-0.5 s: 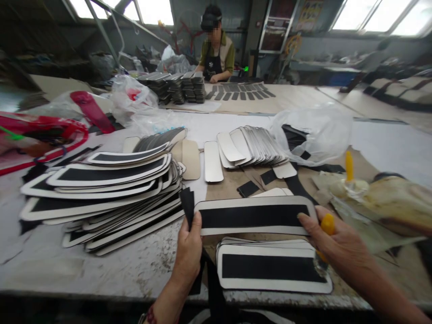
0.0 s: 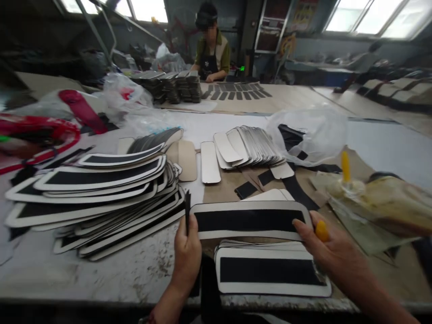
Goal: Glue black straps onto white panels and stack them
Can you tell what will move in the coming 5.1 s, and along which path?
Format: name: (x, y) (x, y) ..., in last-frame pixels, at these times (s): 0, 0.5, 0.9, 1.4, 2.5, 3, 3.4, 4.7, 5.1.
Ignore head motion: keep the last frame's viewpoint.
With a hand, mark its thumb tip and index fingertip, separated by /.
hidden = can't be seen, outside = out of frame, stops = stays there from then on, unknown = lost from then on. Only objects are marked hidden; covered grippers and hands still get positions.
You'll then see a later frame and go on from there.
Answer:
white panel with black strap: (250, 221) (253, 220) (242, 219) (244, 220) (254, 221) (261, 217) (252, 238) (266, 266) (266, 266)
white panel: (269, 196) (269, 196) (269, 196) (269, 196) (269, 196) (269, 196) (269, 196) (261, 205) (257, 205)
bundle of black straps: (188, 212) (182, 212) (184, 212) (189, 210) (196, 211) (196, 213) (197, 230) (214, 205) (217, 209)
yellow-handled glue brush: (321, 241) (316, 239) (320, 231) (326, 218) (332, 224) (329, 226) (341, 247) (345, 187) (262, 212)
left hand: (194, 214)/(196, 207) (194, 215)/(198, 213) (201, 215)/(199, 213) (204, 216)/(202, 215) (214, 219)/(211, 215) (204, 214)/(212, 238) (215, 239)/(206, 239) (229, 216)/(221, 230) (225, 216)/(223, 227)
right hand: (294, 223)/(302, 233) (293, 218)/(304, 230) (294, 208)/(303, 219) (302, 208)/(303, 218) (309, 204)/(313, 217) (303, 205)/(313, 219) (312, 221)/(322, 238) (352, 178)/(343, 183) (263, 206)/(259, 208)

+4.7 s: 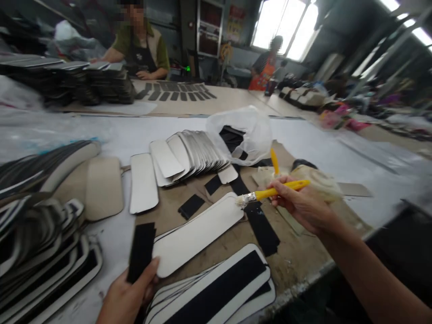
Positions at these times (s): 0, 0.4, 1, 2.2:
white panel: (197, 234) (187, 239) (181, 239) (172, 248)
yellow-handled glue brush: (271, 192) (196, 246) (229, 221) (202, 250)
left hand: (162, 260)/(153, 282) (155, 263)/(155, 278) (153, 264)/(153, 281) (150, 265)/(152, 278)
right hand: (274, 183)/(271, 187) (194, 240)/(195, 239) (224, 221)/(225, 220) (196, 253)/(199, 247)

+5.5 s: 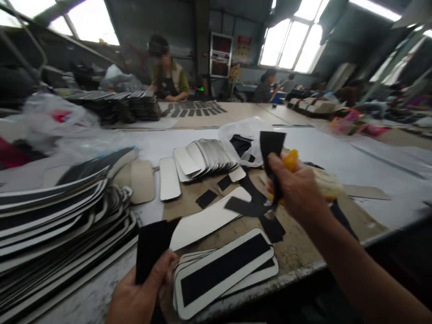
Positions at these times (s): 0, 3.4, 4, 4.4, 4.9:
white panel: (209, 220) (195, 221) (194, 225) (206, 222) (207, 220)
black strap: (269, 176) (200, 222) (201, 225) (208, 225) (208, 225)
bundle of black straps: hidden hidden (141, 238) (152, 239) (154, 238)
yellow-handled glue brush: (285, 176) (226, 200) (247, 195) (254, 197) (248, 198)
right hand: (264, 159)/(268, 172) (225, 206)/(223, 206) (239, 203)/(243, 206) (243, 202)/(250, 205) (239, 202)/(244, 203)

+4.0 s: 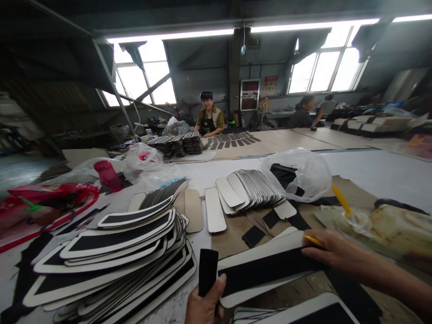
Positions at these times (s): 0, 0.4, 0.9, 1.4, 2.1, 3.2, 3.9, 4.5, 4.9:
white panel: (263, 269) (274, 268) (273, 266) (266, 257) (268, 260) (269, 265) (270, 260) (267, 248) (264, 244)
black strap: (263, 270) (270, 272) (268, 271) (262, 262) (267, 265) (269, 269) (269, 262) (267, 252) (268, 248)
bundle of black straps: (208, 271) (216, 274) (216, 274) (209, 269) (212, 270) (214, 278) (214, 270) (211, 261) (209, 256)
yellow-handled glue brush: (313, 240) (323, 245) (312, 244) (303, 231) (316, 238) (319, 243) (313, 235) (313, 227) (318, 242)
left hand: (227, 272)/(220, 299) (238, 280)/(225, 296) (239, 277)/(225, 292) (230, 269)/(220, 289) (233, 271)/(221, 290) (234, 277)/(225, 292) (230, 267)/(226, 282) unknown
right hand: (304, 250)/(309, 255) (309, 249)/(318, 254) (301, 247)/(307, 249) (295, 236)/(304, 237) (298, 241)/(312, 249) (303, 243)/(315, 253) (296, 238)/(299, 246) (295, 230)/(295, 238) (295, 230)/(298, 239)

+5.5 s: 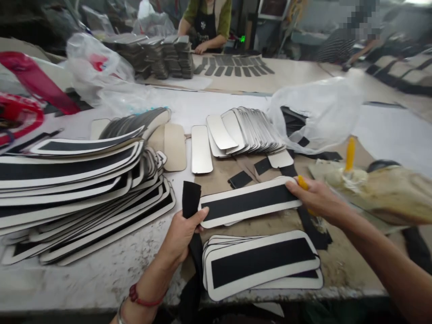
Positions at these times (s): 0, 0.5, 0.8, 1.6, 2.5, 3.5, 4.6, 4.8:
white panel: (250, 202) (240, 203) (242, 203) (243, 202) (240, 203) (239, 204) (244, 202) (243, 202)
black strap: (250, 202) (238, 204) (239, 203) (243, 202) (240, 203) (239, 204) (244, 202) (243, 202)
yellow-handled glue brush: (307, 193) (283, 210) (287, 204) (306, 191) (276, 192) (286, 186) (274, 190) (275, 190)
right hand: (286, 183)/(289, 193) (247, 221)/(236, 209) (252, 218)/(239, 208) (304, 192)/(292, 183) (276, 194)/(276, 194) (275, 191)/(272, 180) (273, 193)/(275, 194) (274, 192)/(276, 194)

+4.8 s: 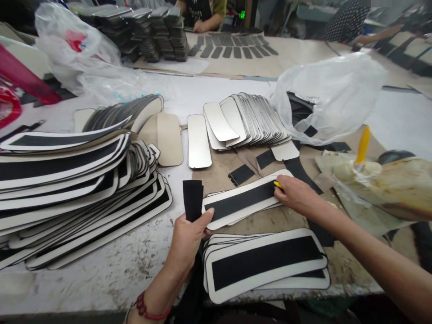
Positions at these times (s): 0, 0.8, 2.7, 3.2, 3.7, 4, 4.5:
white panel: (244, 199) (243, 201) (254, 243) (260, 239) (272, 260) (268, 263) (266, 261)
black strap: (244, 199) (243, 201) (254, 243) (260, 239) (272, 260) (268, 263) (266, 261)
bundle of black straps: (193, 200) (191, 202) (162, 249) (167, 241) (190, 251) (196, 247) (189, 246)
yellow-handled glue brush: (278, 184) (285, 184) (357, 214) (394, 214) (375, 263) (348, 251) (337, 248)
left hand: (214, 209)/(206, 218) (214, 211)/(203, 221) (206, 269)/(202, 254) (212, 257)/(198, 249) (223, 270)/(212, 271) (216, 264)/(206, 284) (214, 264)/(206, 272)
right hand: (277, 187)/(278, 190) (281, 187)/(284, 189) (294, 184)/(281, 168) (371, 204)/(346, 210) (339, 240)/(334, 251) (319, 243)/(328, 250) (311, 243)/(319, 246)

